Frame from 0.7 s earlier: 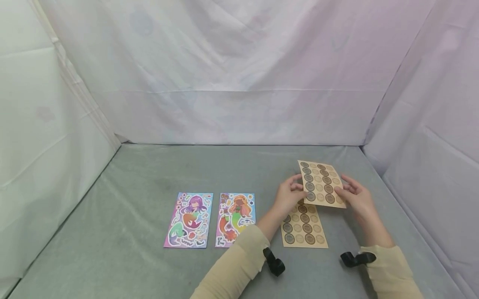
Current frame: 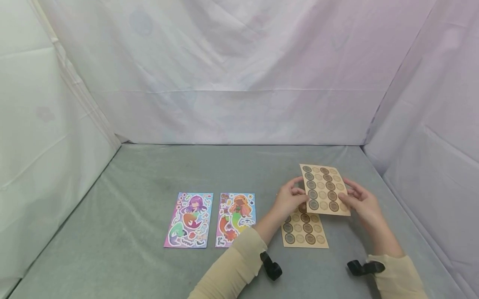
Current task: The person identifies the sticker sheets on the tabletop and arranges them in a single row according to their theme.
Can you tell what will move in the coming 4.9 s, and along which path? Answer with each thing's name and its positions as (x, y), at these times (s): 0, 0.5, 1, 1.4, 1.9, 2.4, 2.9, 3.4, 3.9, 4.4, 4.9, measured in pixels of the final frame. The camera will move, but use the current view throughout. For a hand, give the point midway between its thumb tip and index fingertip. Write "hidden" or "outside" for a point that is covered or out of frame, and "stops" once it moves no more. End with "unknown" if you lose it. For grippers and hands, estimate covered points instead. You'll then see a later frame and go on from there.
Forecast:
brown sheet of round stickers: (326, 189) (330, 195) (336, 200) (338, 202) (340, 206) (343, 209) (346, 213) (349, 218) stops
left hand: (309, 187) (314, 192) (319, 196) (321, 198) (322, 200) (325, 204) (327, 209) (329, 211) (328, 215) stops
right hand: (344, 187) (348, 193) (355, 198) (356, 200) (358, 203) (362, 205) (365, 210) (367, 215) (365, 215) (360, 214) (360, 215)

